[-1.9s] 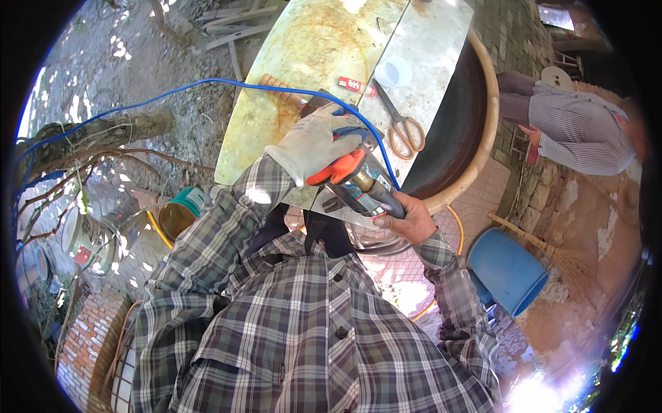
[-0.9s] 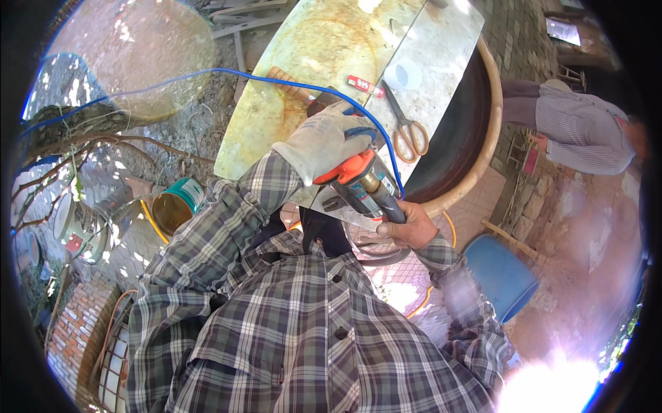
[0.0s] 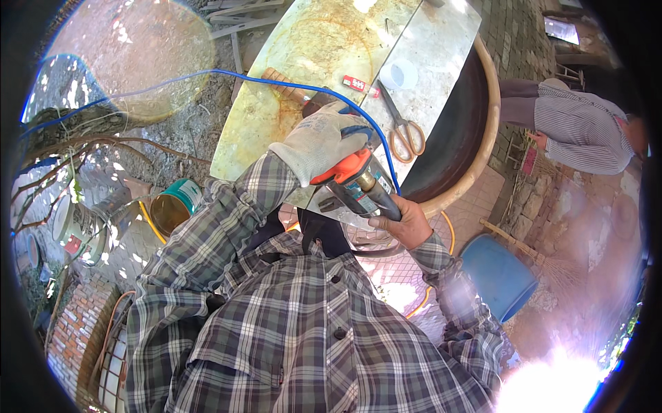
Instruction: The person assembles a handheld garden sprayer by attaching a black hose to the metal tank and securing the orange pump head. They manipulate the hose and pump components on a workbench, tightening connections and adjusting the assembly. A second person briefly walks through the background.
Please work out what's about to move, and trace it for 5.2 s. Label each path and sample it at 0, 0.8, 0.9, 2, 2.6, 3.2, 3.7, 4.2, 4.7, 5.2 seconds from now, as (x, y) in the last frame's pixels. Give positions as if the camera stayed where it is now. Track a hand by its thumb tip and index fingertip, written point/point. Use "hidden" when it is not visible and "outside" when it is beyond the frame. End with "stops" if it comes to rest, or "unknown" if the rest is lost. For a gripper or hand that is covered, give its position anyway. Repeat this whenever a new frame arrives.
black hose: (388, 205) (387, 199) (387, 200) (369, 221) (385, 206) (379, 208) (381, 215) (377, 214) (371, 216) (373, 208)
left hand: (362, 149)/(362, 133) (364, 143)/(363, 129) (364, 143)/(363, 129) (361, 154)/(363, 141) (361, 146)/(364, 136) (355, 133)/(354, 123) (358, 134)/(358, 125) (350, 137)/(353, 127) (338, 139)/(351, 130) (360, 136)/(353, 119)
right hand: (368, 222)/(376, 213) (381, 208)/(392, 202) (379, 209)/(389, 204) (351, 245)/(356, 242) (375, 214)/(389, 207) (373, 217)/(385, 217) (366, 239)/(372, 224) (362, 233)/(372, 220) (360, 230)/(373, 223) (359, 224)/(373, 212)

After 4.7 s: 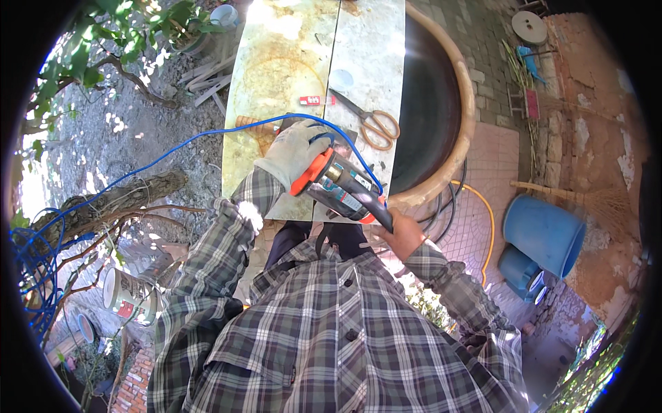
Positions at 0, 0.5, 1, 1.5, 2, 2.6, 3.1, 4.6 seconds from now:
black hose: (380, 213) (377, 204) (369, 195) (372, 193) (369, 198) (367, 198) (363, 204) (371, 186)
left hand: (317, 151)/(325, 139) (329, 141)/(324, 129) (336, 152)/(320, 141) (337, 155)/(324, 144) (335, 156)/(322, 143) (332, 159)/(320, 143) (333, 158)/(319, 145) (343, 144)/(329, 142)
right hand: (372, 229)/(384, 218) (367, 222)/(380, 208) (363, 208)/(379, 199) (368, 204)/(385, 198) (367, 211)/(380, 203) (365, 211)/(374, 206) (359, 217)/(370, 208) (365, 198)/(379, 188)

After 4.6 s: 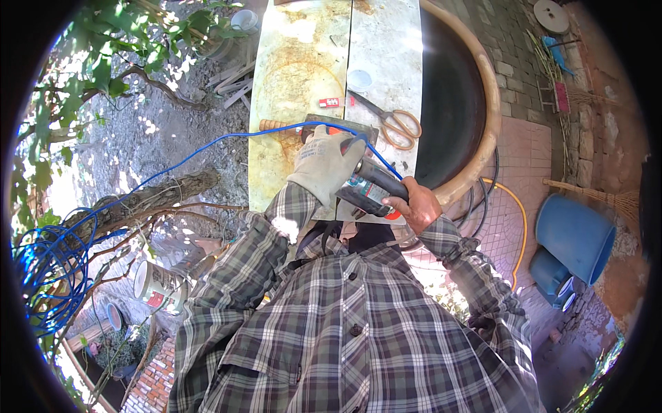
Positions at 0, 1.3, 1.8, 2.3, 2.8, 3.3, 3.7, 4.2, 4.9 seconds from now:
metal pump with orange head: (358, 180) (346, 190) (350, 190) (351, 189) (357, 184) (355, 184) (361, 181) stops
black hose: (392, 187) (372, 206) (380, 197) (376, 206) (382, 199) (373, 184) (390, 186) (387, 185) (394, 190)
left hand: (360, 146)/(347, 144) (351, 163)/(345, 152) (356, 156)/(348, 148) (350, 161)/(344, 153) (354, 160)/(347, 151) (359, 157)/(350, 149) (365, 148)/(351, 145) (354, 147)/(347, 140) (353, 152)/(345, 148)
right hand: (386, 200)/(400, 189) (376, 225)/(379, 229) (369, 218)/(377, 214) (353, 204)/(374, 210) (347, 201)/(356, 199) (357, 196)/(364, 180) (389, 200)/(398, 185) (390, 199)/(400, 190) (385, 216)/(385, 200)

